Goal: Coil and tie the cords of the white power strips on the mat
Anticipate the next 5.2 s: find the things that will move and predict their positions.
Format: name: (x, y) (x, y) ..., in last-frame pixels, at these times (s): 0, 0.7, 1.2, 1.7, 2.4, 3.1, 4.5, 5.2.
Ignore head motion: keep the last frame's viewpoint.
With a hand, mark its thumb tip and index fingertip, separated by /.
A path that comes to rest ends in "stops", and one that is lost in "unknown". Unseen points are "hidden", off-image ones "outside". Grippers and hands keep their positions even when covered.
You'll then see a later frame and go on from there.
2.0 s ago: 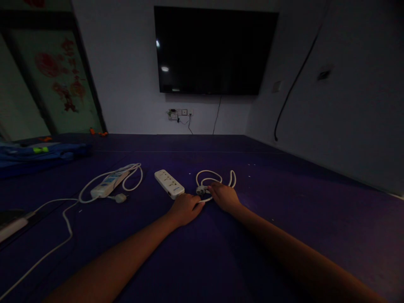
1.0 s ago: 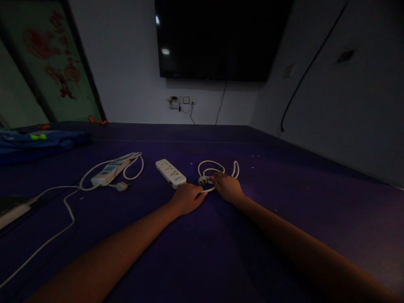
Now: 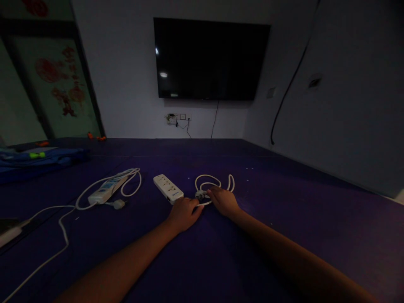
white power strip with cord: (169, 189) (169, 188) (169, 187) (169, 188) (169, 188) (171, 186) (199, 185) (205, 188)
left hand: (204, 207)/(199, 212) (198, 200)/(202, 198) (199, 202)/(203, 199) (199, 203)/(203, 200) (199, 203)/(203, 200) (197, 203)/(193, 185) (198, 199)/(191, 192) (202, 206)/(194, 191)
right hand: (208, 191)/(210, 195) (205, 196)/(208, 197) (205, 196)/(208, 197) (205, 196)/(208, 198) (205, 196)/(205, 194) (213, 189)/(212, 192) (213, 187)/(213, 185) (213, 194)/(210, 193)

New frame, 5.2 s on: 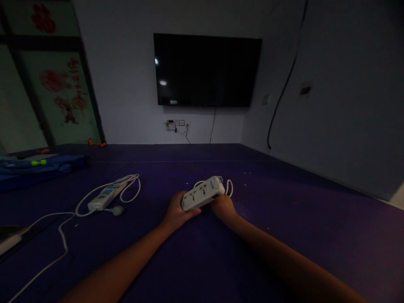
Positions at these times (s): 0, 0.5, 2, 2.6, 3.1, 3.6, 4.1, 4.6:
white power strip with cord: (203, 194) (198, 190) (192, 190) (192, 190) (192, 193) (192, 194) (191, 190) (186, 193)
left hand: (199, 212)/(191, 196) (190, 203)/(183, 190) (176, 199)/(180, 185) (177, 198)/(180, 185) (178, 199)/(183, 187) (179, 200)/(184, 186) (193, 200)/(179, 183) (193, 199)/(189, 191)
right hand: (210, 200)/(208, 198) (208, 200)/(205, 196) (204, 200)/(204, 199) (202, 201)/(203, 199) (201, 204)/(201, 201) (201, 205)/(201, 204) stops

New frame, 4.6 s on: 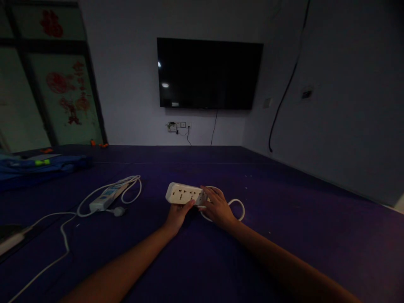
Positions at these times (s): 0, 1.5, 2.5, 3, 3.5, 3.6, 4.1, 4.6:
white power strip with cord: (187, 195) (188, 195) (178, 193) (182, 195) (184, 197) (183, 196) (185, 197) (192, 203)
left hand: (194, 201)/(190, 193) (186, 196)/(188, 196) (181, 195)/(181, 194) (185, 199)/(184, 195) (189, 201)/(187, 196) (188, 199)/(186, 196) (192, 203)/(190, 196) (197, 210)/(196, 200)
right hand: (201, 208)/(203, 206) (211, 194)/(208, 186) (202, 219)/(196, 220) (201, 207)/(199, 199) (211, 199)/(209, 196) (207, 205)/(207, 207) (209, 204)/(193, 197) (205, 204)/(196, 196)

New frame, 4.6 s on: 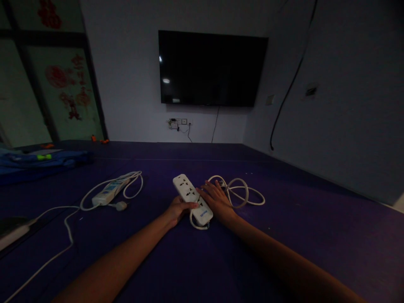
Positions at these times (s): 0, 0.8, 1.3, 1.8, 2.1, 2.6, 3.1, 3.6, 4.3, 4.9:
white power strip with cord: (193, 199) (188, 194) (190, 195) (195, 193) (197, 194) (199, 203) (200, 202) (199, 194) (202, 190) (203, 190)
left hand: (198, 206)/(196, 196) (189, 194)/(189, 192) (189, 193)/(192, 193) (196, 198)/(197, 193) (193, 197)/(197, 195) (181, 189)/(199, 203) (198, 209)/(200, 203) (197, 205)/(194, 190) (193, 203)/(191, 188) (195, 203)/(193, 191)
right hand: (205, 200)/(196, 192) (203, 201)/(199, 190) (194, 218)/(203, 181) (199, 212)/(201, 190) (207, 203)/(202, 193) unknown

